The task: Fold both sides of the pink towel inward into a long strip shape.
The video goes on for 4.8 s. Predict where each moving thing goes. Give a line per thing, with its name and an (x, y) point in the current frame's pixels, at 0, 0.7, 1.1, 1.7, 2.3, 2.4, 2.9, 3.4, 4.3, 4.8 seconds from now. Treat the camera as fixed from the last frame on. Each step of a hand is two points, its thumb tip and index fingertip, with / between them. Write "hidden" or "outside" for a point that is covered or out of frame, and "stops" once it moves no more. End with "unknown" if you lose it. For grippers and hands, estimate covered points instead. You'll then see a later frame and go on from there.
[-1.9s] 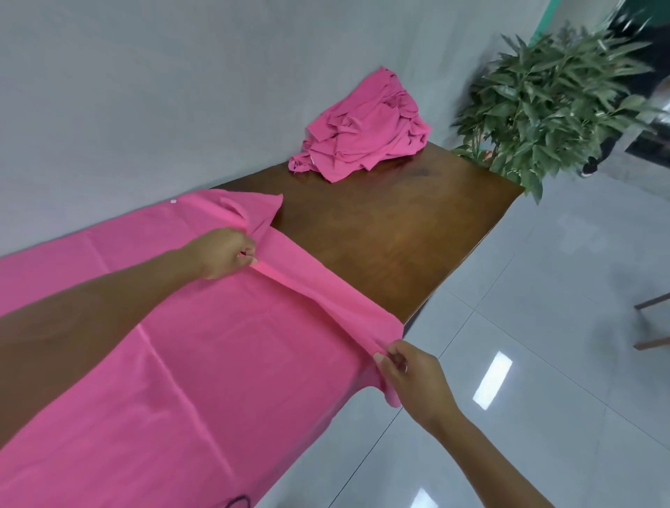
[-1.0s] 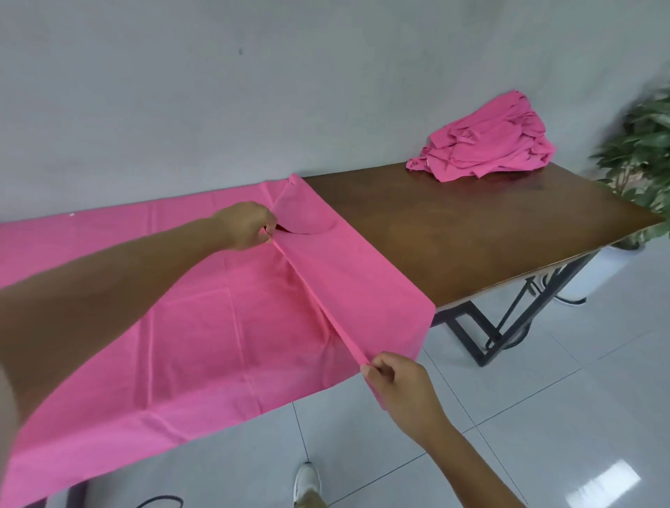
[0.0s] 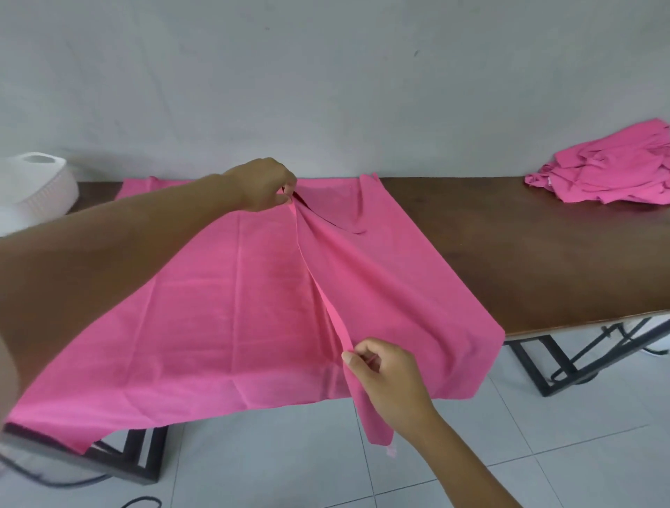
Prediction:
pink towel: (283, 299) (239, 298) (210, 304) (186, 299) (186, 299) (186, 299) (186, 299) (191, 269) (174, 243) (176, 235)
left hand: (285, 197)/(283, 198) (162, 195)/(167, 193) (78, 191)/(83, 190) (28, 257)/(39, 247) (54, 283)/(63, 269) (70, 278)/(78, 264) (182, 267)/(190, 255) (177, 233)/(174, 233) (130, 211)/(118, 206) (131, 200)/(123, 200)
right hand: (348, 353)/(358, 374) (148, 380)/(159, 395) (20, 390)/(28, 403) outside (90, 372)/(94, 357) (119, 356)/(120, 344) (221, 290)/(215, 283) (238, 247)/(233, 242) (141, 185)/(143, 185) (134, 179)/(143, 185)

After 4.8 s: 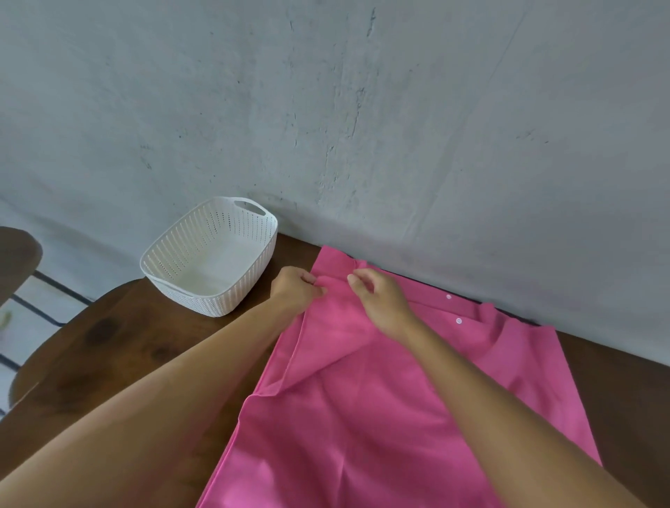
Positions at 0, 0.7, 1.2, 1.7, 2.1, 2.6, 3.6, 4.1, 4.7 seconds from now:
pink towel: (387, 414) (405, 416) (403, 428) (408, 430) (409, 446) (410, 444) (417, 461) outside outside
left hand: (326, 291)/(318, 287) (339, 267)/(329, 265) (331, 304)/(327, 307) (321, 300)/(316, 304) (322, 303)/(315, 306) (323, 305)/(314, 307) (327, 305)/(322, 308) (298, 279)/(287, 285) (271, 294)/(256, 296)
right hand: (348, 277)/(349, 278) (391, 265)/(376, 282) (416, 282)/(409, 275) (482, 327)/(483, 320) (479, 389)/(485, 395) (515, 329)/(515, 325) (610, 365)/(565, 351) outside/(657, 388) outside

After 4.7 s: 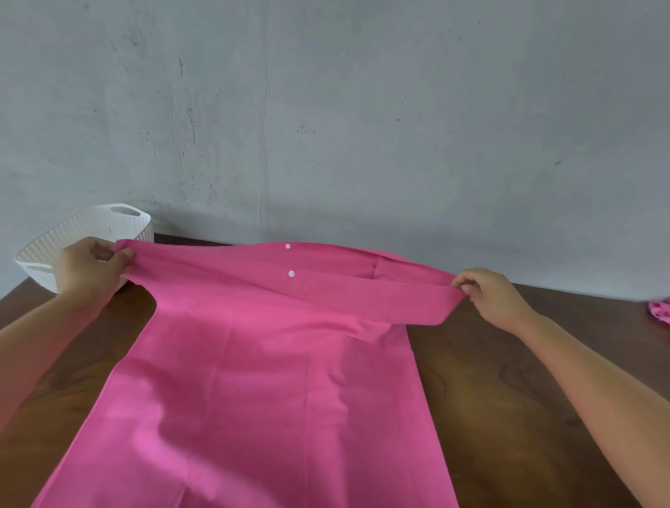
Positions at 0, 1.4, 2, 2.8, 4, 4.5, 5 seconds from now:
pink towel: (267, 388) outside outside outside outside outside outside
left hand: (134, 252)/(123, 255) outside outside unknown
right hand: (466, 288)/(454, 293) outside outside outside outside outside (536, 497)/(530, 498)

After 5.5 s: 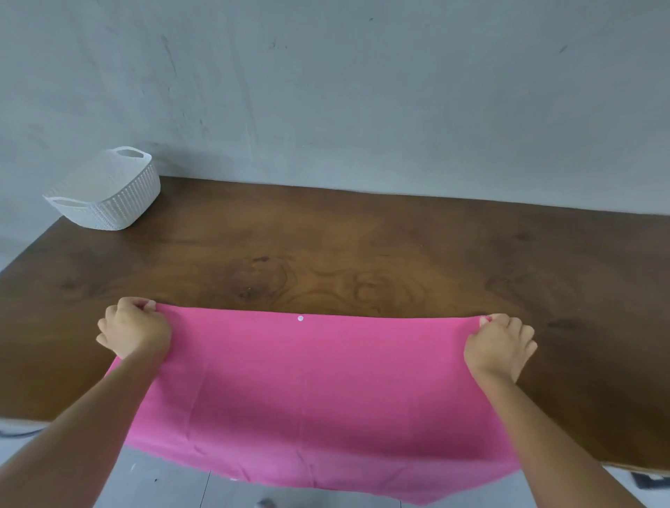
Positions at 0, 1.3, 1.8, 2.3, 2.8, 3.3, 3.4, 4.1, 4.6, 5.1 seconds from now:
pink towel: (309, 403) (321, 281) (322, 266) (311, 285) (311, 285) (311, 285) (311, 285) (311, 285) (311, 285) (318, 312)
left hand: (145, 311)/(149, 310) (215, 188)/(215, 189) (217, 181)/(215, 183) (242, 177)/(239, 172) (352, 240)/(351, 232) (391, 269)/(384, 252) (390, 271)/(384, 252) (392, 279)/(388, 257) (451, 269)/(457, 268) (456, 265)/(450, 266)
right hand: (491, 325)/(494, 326) (452, 211)/(457, 213) (444, 198)/(453, 199) (429, 202)/(441, 201) (427, 242)/(445, 236) (452, 316)/(464, 294) (458, 336)/(472, 309) (473, 414)/(507, 383) (494, 407)/(503, 400) (499, 410)/(509, 447)

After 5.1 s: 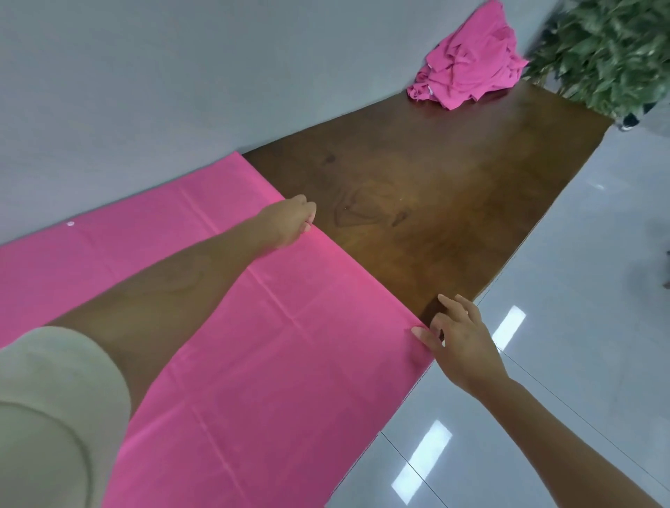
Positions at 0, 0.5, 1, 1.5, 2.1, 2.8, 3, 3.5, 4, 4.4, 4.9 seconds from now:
pink towel: (199, 361) (182, 388) (155, 469) outside outside outside outside outside outside (100, 483) (100, 483)
left hand: (305, 222)/(301, 227) (266, 233)/(265, 235) (134, 313)/(137, 321) outside outside outside outside outside outside outside (16, 480)/(10, 446)
right hand: (415, 323)/(434, 340) (425, 384)/(438, 391) outside outside outside outside outside outside outside outside (75, 480)/(63, 460)

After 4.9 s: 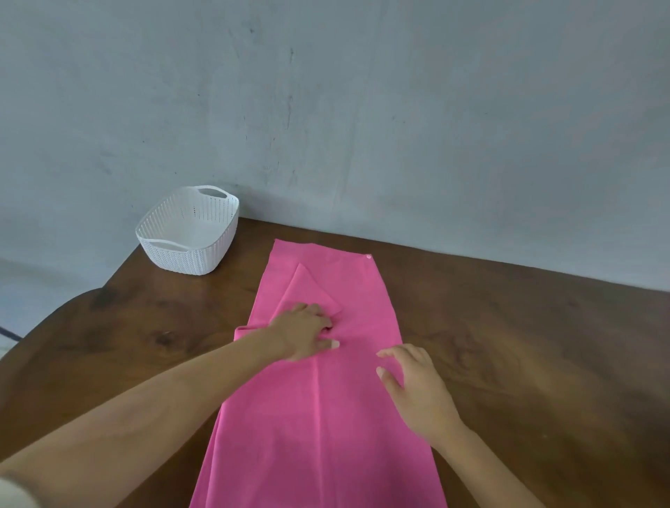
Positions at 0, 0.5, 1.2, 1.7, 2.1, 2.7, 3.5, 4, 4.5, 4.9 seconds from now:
pink towel: (319, 382) (322, 365) (316, 338) (320, 341) (323, 345) (327, 345) (327, 340) (329, 336) (331, 341) (331, 354)
left hand: (336, 343)/(326, 326) (318, 285)/(313, 279) (287, 247)/(283, 240) (284, 234)/(275, 244) (290, 258)/(275, 254) (295, 257)/(284, 255) (294, 239)/(301, 243) (303, 228)/(301, 229) (303, 234)/(309, 233) (293, 255)/(300, 255)
right hand: (382, 365)/(376, 352) (366, 303)/(366, 295) (346, 263)/(344, 268) (375, 254)/(383, 254) (379, 263)/(385, 267) (380, 266)/(383, 270) (391, 272)/(394, 277) (395, 280)/(397, 284) (400, 284)/(401, 285) (404, 299)/(402, 295)

